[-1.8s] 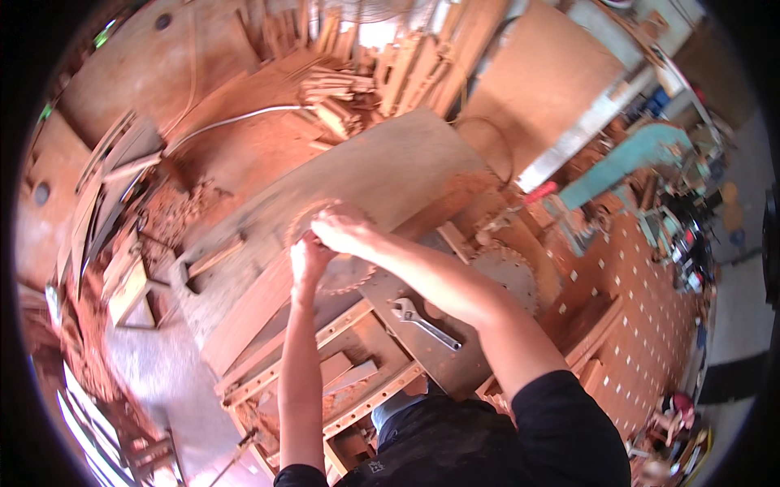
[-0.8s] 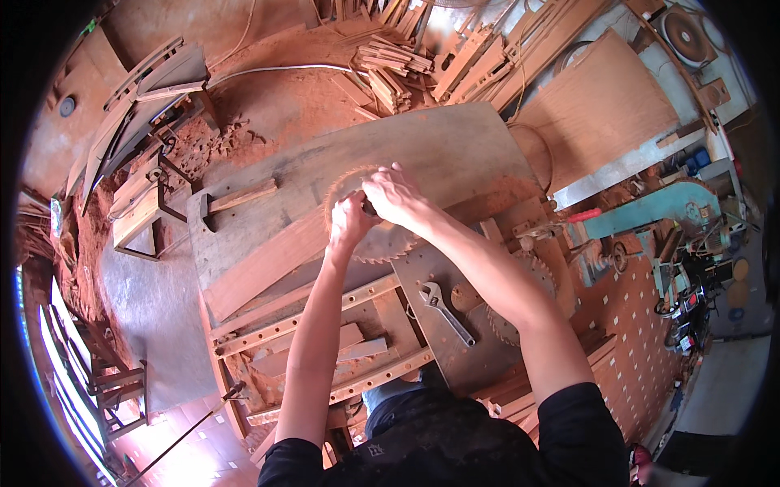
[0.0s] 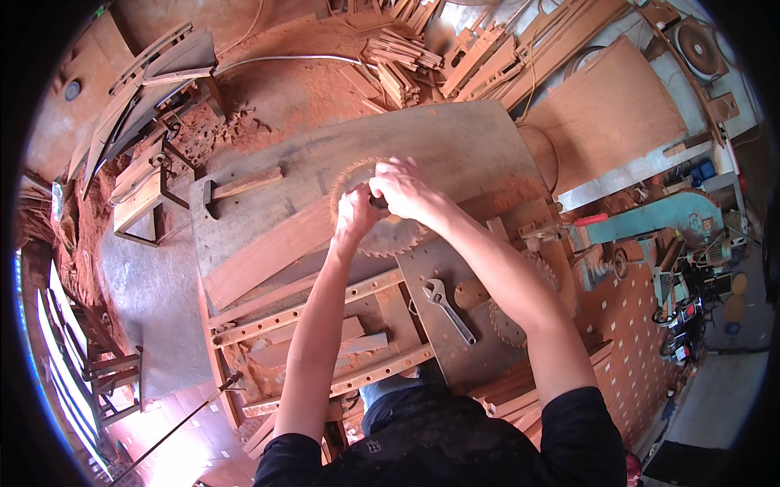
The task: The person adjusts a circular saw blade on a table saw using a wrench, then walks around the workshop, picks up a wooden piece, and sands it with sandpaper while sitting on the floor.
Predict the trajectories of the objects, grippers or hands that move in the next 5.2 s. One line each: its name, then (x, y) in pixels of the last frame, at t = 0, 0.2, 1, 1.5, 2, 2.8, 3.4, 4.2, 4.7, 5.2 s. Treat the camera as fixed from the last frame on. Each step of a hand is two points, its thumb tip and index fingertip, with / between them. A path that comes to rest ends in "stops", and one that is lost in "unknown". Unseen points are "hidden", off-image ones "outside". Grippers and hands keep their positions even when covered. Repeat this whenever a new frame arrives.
cylindrical metal spacer collar: (378, 201) (378, 199) (378, 197) (373, 196) (380, 200) (376, 173) (387, 186) (448, 262) (459, 257) (459, 257)
dark metal bolt: hidden hidden hidden hidden hidden (382, 178) (446, 159) (435, 206) stops
left hand: (389, 210)/(378, 194) (393, 210)/(381, 193) (392, 208)/(379, 192) (385, 209)/(374, 192) (392, 209)/(380, 192) (390, 198)/(386, 189) (388, 201)/(385, 195) (444, 273)/(442, 251) (480, 290)/(475, 269) (491, 309)/(483, 306)
right hand: (376, 189)/(381, 186) (382, 186)/(388, 185) (383, 189)/(391, 191) (382, 193)/(389, 191) (378, 203)/(378, 182) (391, 181)/(389, 174) (451, 161)/(451, 157) (478, 259)/(482, 253) (546, 306)/(552, 306) (559, 318)/(556, 317)

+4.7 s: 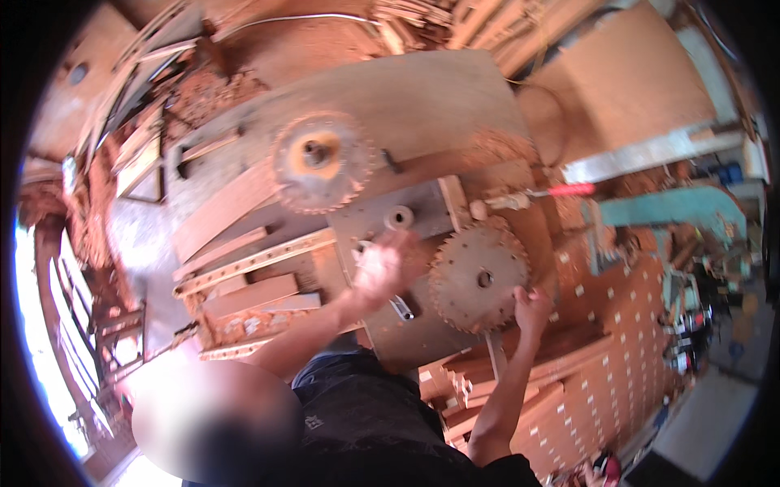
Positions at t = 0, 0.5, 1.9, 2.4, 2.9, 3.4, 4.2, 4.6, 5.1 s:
circular saw blade with small holes: (481, 279) (484, 295) (325, 155) (325, 160) (324, 160) (325, 161) (315, 161) stops
cylindrical metal spacer collar: (400, 219) (400, 219) (400, 219) (400, 219) (400, 219) (400, 219) (400, 219) (406, 217) (322, 139)
left hand: (422, 260)/(416, 234) (434, 283)/(430, 278) (275, 155)/(278, 155) (271, 159)/(273, 159) (273, 156)/(274, 158) (274, 155)/(276, 161) (282, 151)/(273, 143) (327, 166)/(318, 142) (300, 172)/(292, 149)
right hand: (520, 288)/(529, 289) (531, 306)/(529, 303) (377, 147)/(381, 151) (380, 155)/(385, 158) (379, 158)/(383, 162) (379, 163)/(383, 165) (392, 210)/(415, 179) (399, 226)/(414, 204) (326, 156)/(334, 130)

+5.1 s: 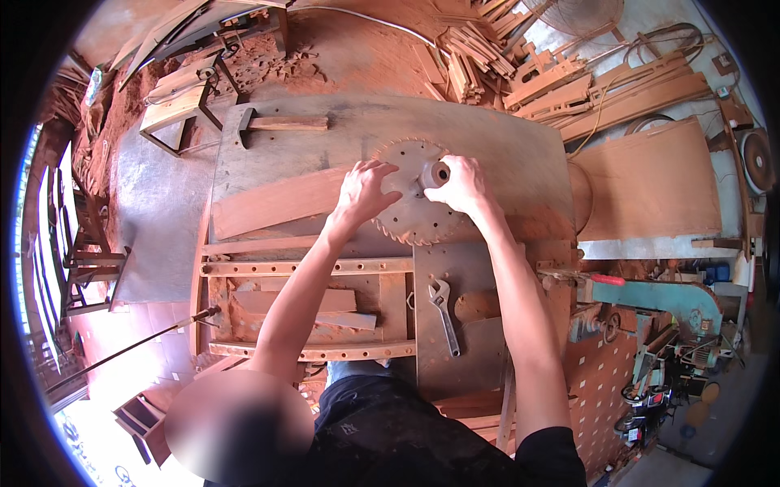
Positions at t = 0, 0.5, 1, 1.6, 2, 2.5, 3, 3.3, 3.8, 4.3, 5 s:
cylindrical metal spacer collar: (435, 175) (426, 176) (427, 182) (427, 182) (423, 181) (424, 183) (415, 181) stops
dark metal bolt: hidden hidden hidden (473, 213) (460, 175) (429, 175) hidden hidden hidden hidden hidden
left hand: (394, 195)/(393, 169) (390, 190)/(386, 167) (402, 192)/(399, 170) (431, 199)/(420, 172) stops
right hand: (431, 192)/(444, 169) (423, 196)/(433, 172) (431, 191)/(429, 166) (470, 222)/(478, 218) (471, 183)/(474, 173) (433, 173)/(432, 170) (424, 171)/(435, 164) (427, 178)/(432, 159) (422, 177)/(427, 165) stops

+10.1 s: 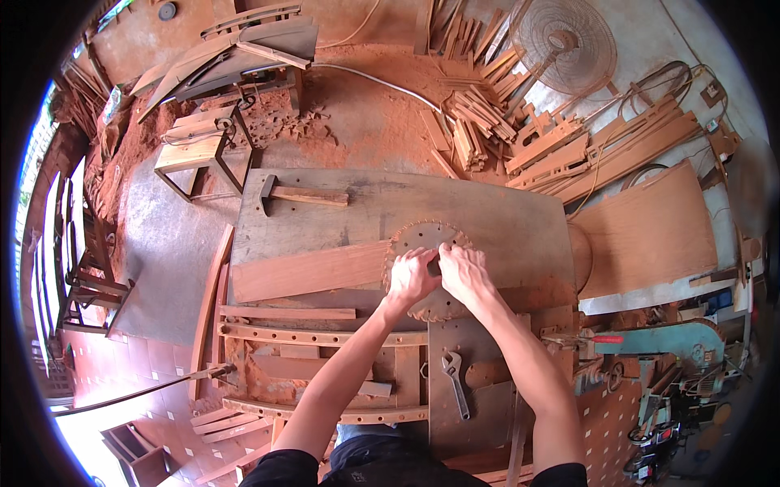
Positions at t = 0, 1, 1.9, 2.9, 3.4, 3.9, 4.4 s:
silver adjustable wrench: (457, 384) (457, 384) (468, 359) (456, 248) (465, 259) stops
left hand: (441, 275)/(435, 253) (441, 278)/(436, 258) (401, 285)/(390, 260) (393, 296)/(397, 307) (393, 292)/(396, 305) (394, 289)/(398, 296) (393, 284)/(397, 289)
right hand: (438, 262)/(446, 255) (441, 269)/(449, 264) (468, 370)/(477, 373) (470, 242)/(472, 234) (466, 264)/(480, 259) (466, 260)/(489, 253) (464, 257)/(488, 252)

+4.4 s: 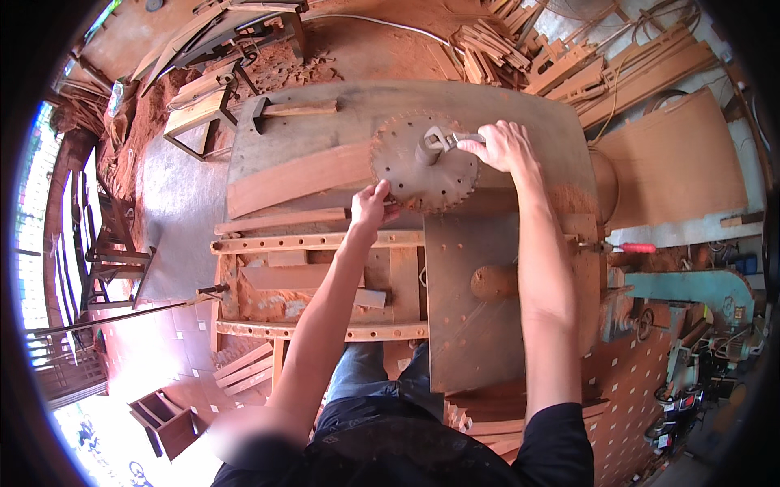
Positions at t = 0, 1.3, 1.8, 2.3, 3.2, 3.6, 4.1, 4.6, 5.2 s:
silver adjustable wrench: (463, 140) (638, 303) hidden hidden hidden hidden hidden hidden hidden
left hand: (386, 181)/(393, 189) (331, 280)/(334, 277) (323, 357)/(324, 350) (354, 368)/(360, 368) (381, 240)/(376, 242) (370, 200)/(369, 197) (378, 197)/(372, 191) (369, 209)/(363, 205) (364, 356)/(359, 347)
right hand: (460, 143)/(489, 142) (620, 304)/(623, 302) (596, 247)/(593, 263) (636, 298)/(623, 290) (393, 289)/(394, 286) (397, 291)/(398, 287) (398, 292)/(401, 287) (402, 291)/(403, 287) (406, 310)/(410, 313)

